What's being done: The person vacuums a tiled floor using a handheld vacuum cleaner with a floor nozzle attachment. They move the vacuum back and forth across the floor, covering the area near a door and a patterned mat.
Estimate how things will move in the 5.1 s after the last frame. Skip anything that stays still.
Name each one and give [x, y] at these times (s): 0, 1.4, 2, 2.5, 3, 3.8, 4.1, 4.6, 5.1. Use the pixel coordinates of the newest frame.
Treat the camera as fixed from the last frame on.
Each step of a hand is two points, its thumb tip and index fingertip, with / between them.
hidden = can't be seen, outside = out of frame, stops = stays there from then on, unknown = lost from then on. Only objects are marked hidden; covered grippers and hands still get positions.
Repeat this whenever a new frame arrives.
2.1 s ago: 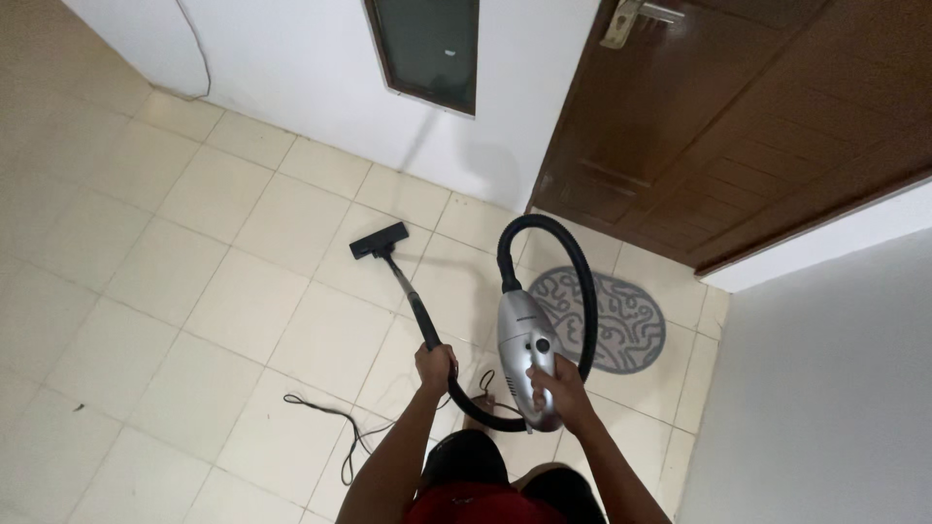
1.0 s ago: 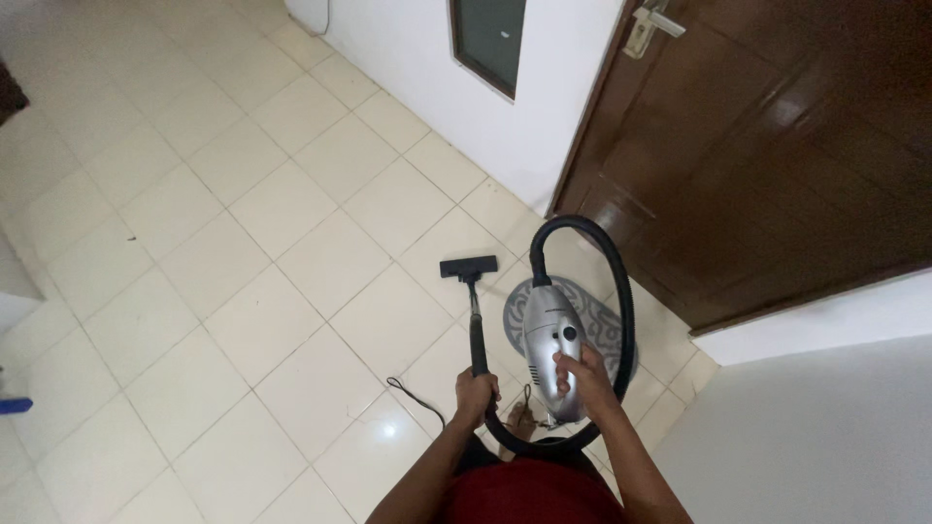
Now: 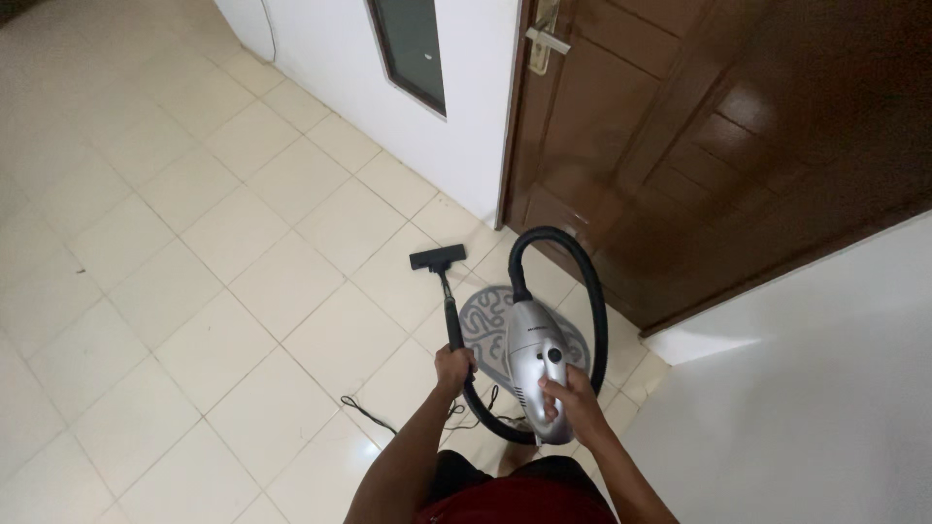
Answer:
silver handheld vacuum cleaner with black hose and floor nozzle: [537, 364] [523, 338] [519, 323] [519, 330] [520, 333] [511, 332] [497, 339] [438, 358] [439, 369]
left hand: [467, 354]/[469, 357] [490, 356]/[491, 357] [496, 381]/[480, 350] [495, 370]/[481, 343] [484, 360]/[468, 335] [458, 357]/[438, 334] [449, 349]/[450, 344] [450, 361]/[460, 359] [445, 370]/[444, 359]
right hand: [541, 381]/[546, 386] [533, 349]/[521, 339] [531, 335]/[518, 324] [531, 342]/[518, 331] [531, 342]/[521, 335] [517, 335]/[512, 333] [490, 336]/[488, 341] [429, 345]/[432, 355] [428, 376]/[425, 367]

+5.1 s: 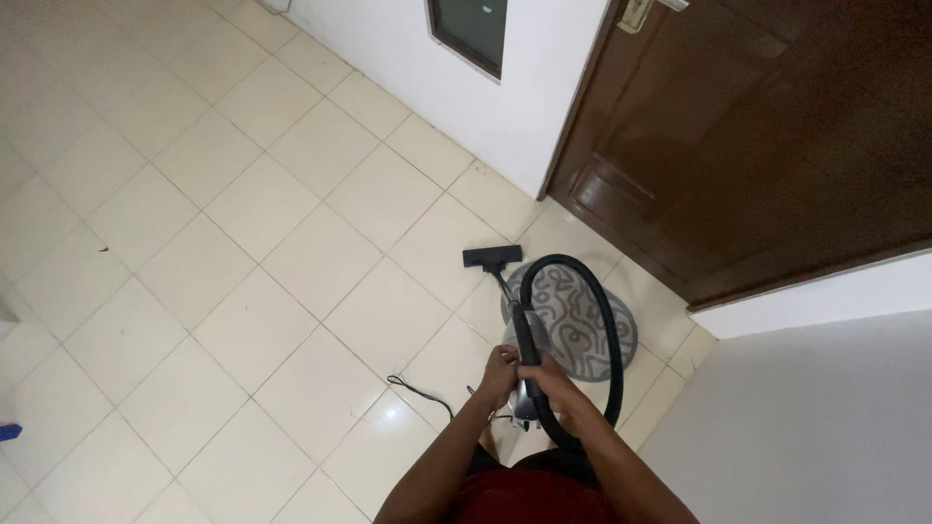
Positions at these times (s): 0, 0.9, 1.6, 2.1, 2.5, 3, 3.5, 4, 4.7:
silver handheld vacuum cleaner with black hose and floor nozzle: [521, 361] [521, 359] [438, 380] [400, 362] [385, 319] [341, 307] [327, 307] [334, 311] [286, 269]
left hand: [524, 360]/[519, 347] [528, 347]/[529, 359] [446, 374]/[440, 385] [402, 363]/[404, 379] [380, 319]/[385, 330] [335, 304]/[329, 320] [313, 315]/[306, 331] [327, 312]/[318, 329] [269, 268]/[256, 280]
right hand: [518, 373]/[509, 362] [532, 350]/[538, 353] [542, 311]/[543, 314] [507, 296]/[513, 303] [500, 298]/[503, 308] [454, 326]/[451, 341] [473, 317]/[475, 326] [472, 312]/[473, 320] [416, 343]/[417, 351]

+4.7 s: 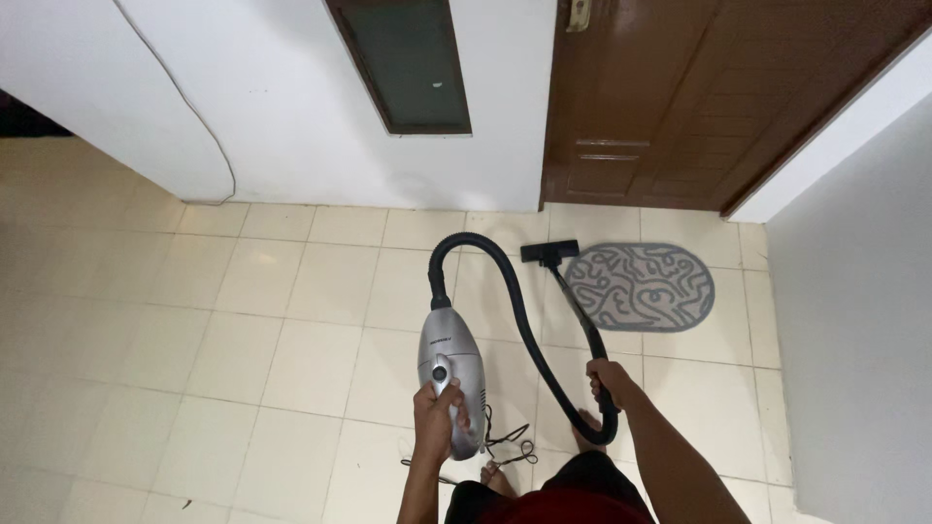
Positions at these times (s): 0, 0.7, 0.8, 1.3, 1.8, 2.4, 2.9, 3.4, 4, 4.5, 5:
silver handheld vacuum cleaner with black hose and floor nozzle: [450, 377] [458, 364] [461, 361] [496, 377] [458, 385] [455, 377] [457, 384] [441, 404] [456, 391] [474, 393] [459, 393]
left hand: [456, 378]/[453, 396] [466, 361]/[462, 376] [471, 359]/[469, 377] [506, 376]/[508, 391] [462, 388]/[459, 402] [459, 377]/[457, 392] [459, 387]/[457, 405] [443, 408]/[439, 422] [464, 388]/[467, 406] [484, 389]/[487, 406] [463, 391]/[465, 407]
right hand: [583, 366]/[590, 372] [586, 331]/[594, 336] [590, 323]/[598, 326] [591, 317]/[599, 322] [590, 382]/[594, 391] [614, 332]/[620, 339] [606, 346]/[614, 349] [585, 383]/[590, 380] [570, 316]/[575, 320] [580, 323]/[584, 326] [571, 358]/[578, 366]

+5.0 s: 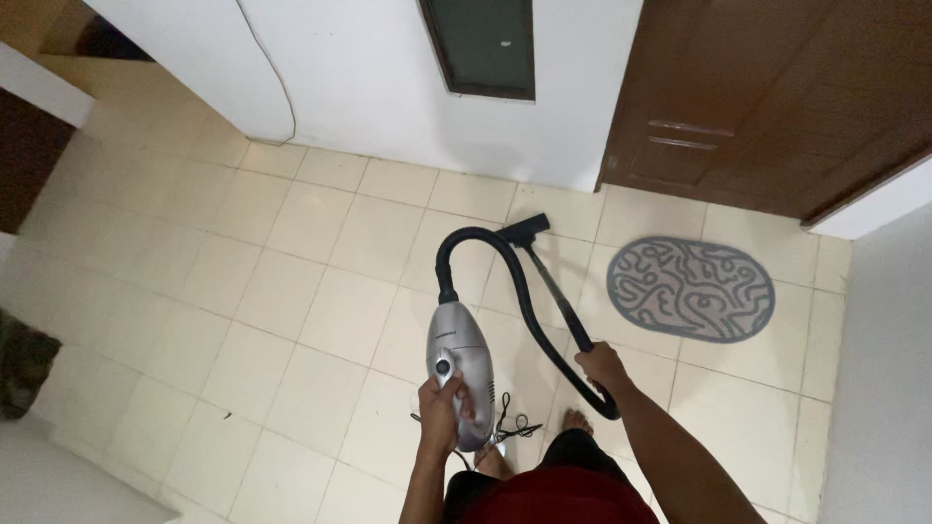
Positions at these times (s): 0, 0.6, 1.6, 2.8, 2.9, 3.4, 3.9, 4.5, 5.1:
silver handheld vacuum cleaner with black hose and floor nozzle: [459, 371] [419, 384] [430, 360] [374, 348] [369, 346] [333, 352] [276, 334] [287, 323] [274, 311]
left hand: [459, 371]/[458, 388] [418, 388]/[418, 403] [429, 354]/[431, 369] [366, 337]/[371, 349] [359, 338]/[366, 349] [312, 341]/[321, 352] [257, 324]/[261, 334] [270, 312]/[274, 317] [255, 297]/[261, 302]
right hand: [580, 357]/[587, 367] [543, 351]/[548, 362] [566, 335]/[574, 346] [491, 284]/[499, 284] [481, 269]/[487, 267] [438, 264]/[442, 263] [423, 288]/[429, 290] [395, 231]/[400, 230] [338, 192]/[343, 193]

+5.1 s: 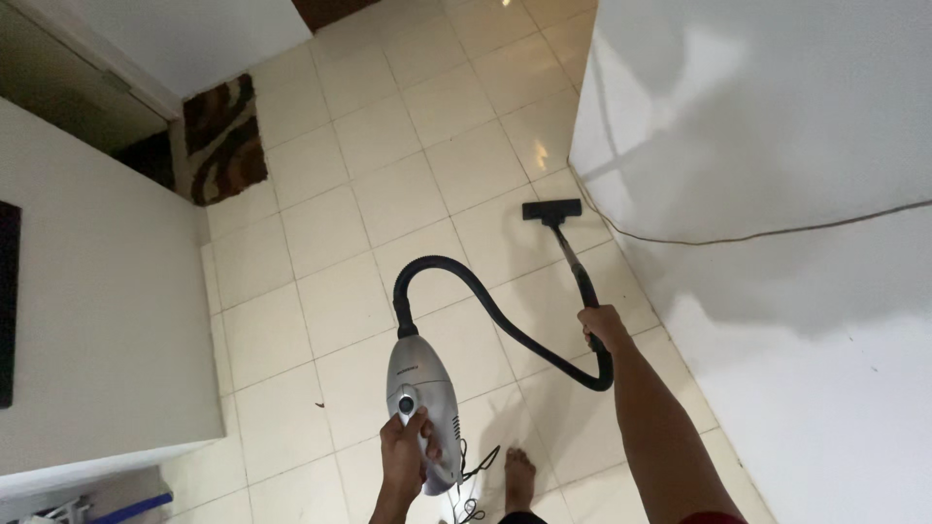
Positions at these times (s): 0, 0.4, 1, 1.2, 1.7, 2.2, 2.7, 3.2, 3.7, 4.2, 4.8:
silver handheld vacuum cleaner with black hose and floor nozzle: [422, 408] [413, 400] [407, 347] [398, 346] [386, 377] [404, 415] [386, 396] [381, 412] [422, 435] [421, 449] [402, 455]
left hand: [422, 409]/[422, 423] [410, 399]/[410, 411] [396, 342]/[394, 350] [391, 340]/[388, 348] [379, 377]/[378, 385] [402, 414]/[401, 424] [375, 400]/[374, 409] [370, 409]/[369, 418] [419, 439]/[418, 450] [419, 450]/[420, 465] [393, 458]/[394, 470]
right hand: [582, 318]/[585, 325] [568, 371]/[573, 383] [538, 393]/[542, 402] [527, 390]/[533, 402] [530, 339]/[535, 349] [549, 336]/[553, 346] [555, 416]/[562, 428] [558, 451]/[565, 462] [568, 365]/[571, 375] [566, 370]/[574, 383] [567, 423]/[573, 437]

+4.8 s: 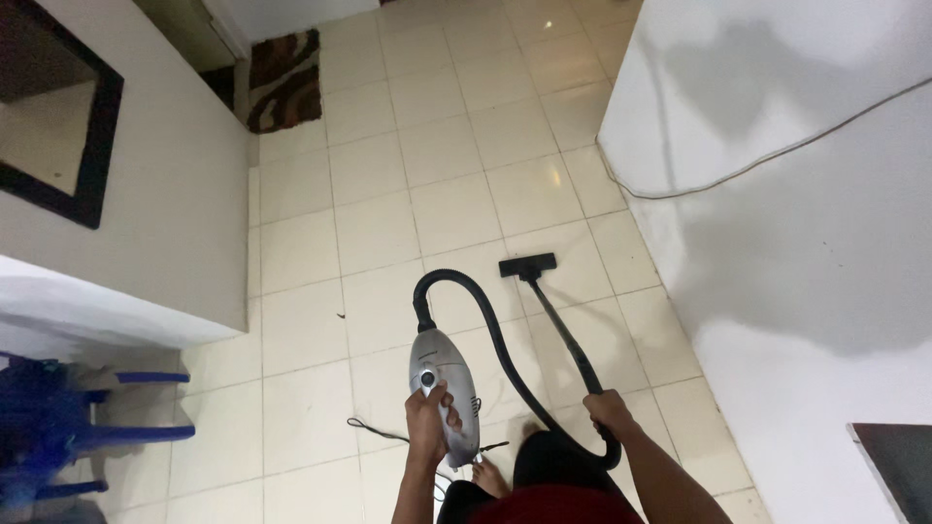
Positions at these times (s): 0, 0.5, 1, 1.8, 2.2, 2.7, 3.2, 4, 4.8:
silver handheld vacuum cleaner with black hose and floor nozzle: [443, 393] [481, 456] [517, 485] [503, 491] [492, 520] outside outside outside outside
left hand: [444, 383]/[443, 394] [495, 458]/[498, 474] [531, 484]/[537, 505] [515, 498]/[518, 518] outside outside outside outside outside
right hand: [588, 401]/[592, 413] [618, 374]/[624, 385] [628, 370]/[631, 377] [634, 417]/[640, 430] [640, 502]/[645, 520] [639, 466]/[647, 482] [629, 416]/[634, 428] [649, 517]/outside [641, 450]/[644, 461]

